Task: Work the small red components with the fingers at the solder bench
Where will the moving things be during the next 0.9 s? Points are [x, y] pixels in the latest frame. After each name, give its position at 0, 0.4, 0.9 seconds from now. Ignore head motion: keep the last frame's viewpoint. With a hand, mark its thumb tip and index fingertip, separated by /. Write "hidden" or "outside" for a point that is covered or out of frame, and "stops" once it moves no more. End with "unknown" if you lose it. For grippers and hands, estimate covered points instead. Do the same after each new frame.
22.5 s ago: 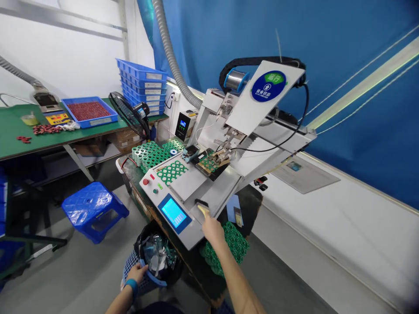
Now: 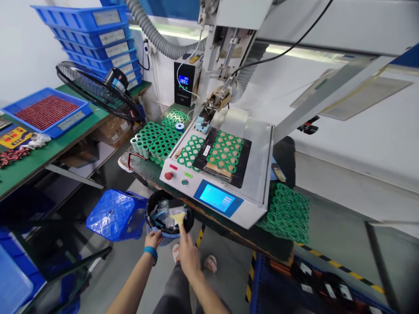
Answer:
wooden-handled paint brush: [178, 216] [169, 209] [183, 198]
blue waste basket with black liner: [168, 218] [164, 216] [160, 211]
right hand: [188, 243]/[183, 226] [179, 230]/[173, 215] [188, 219]/[185, 205]

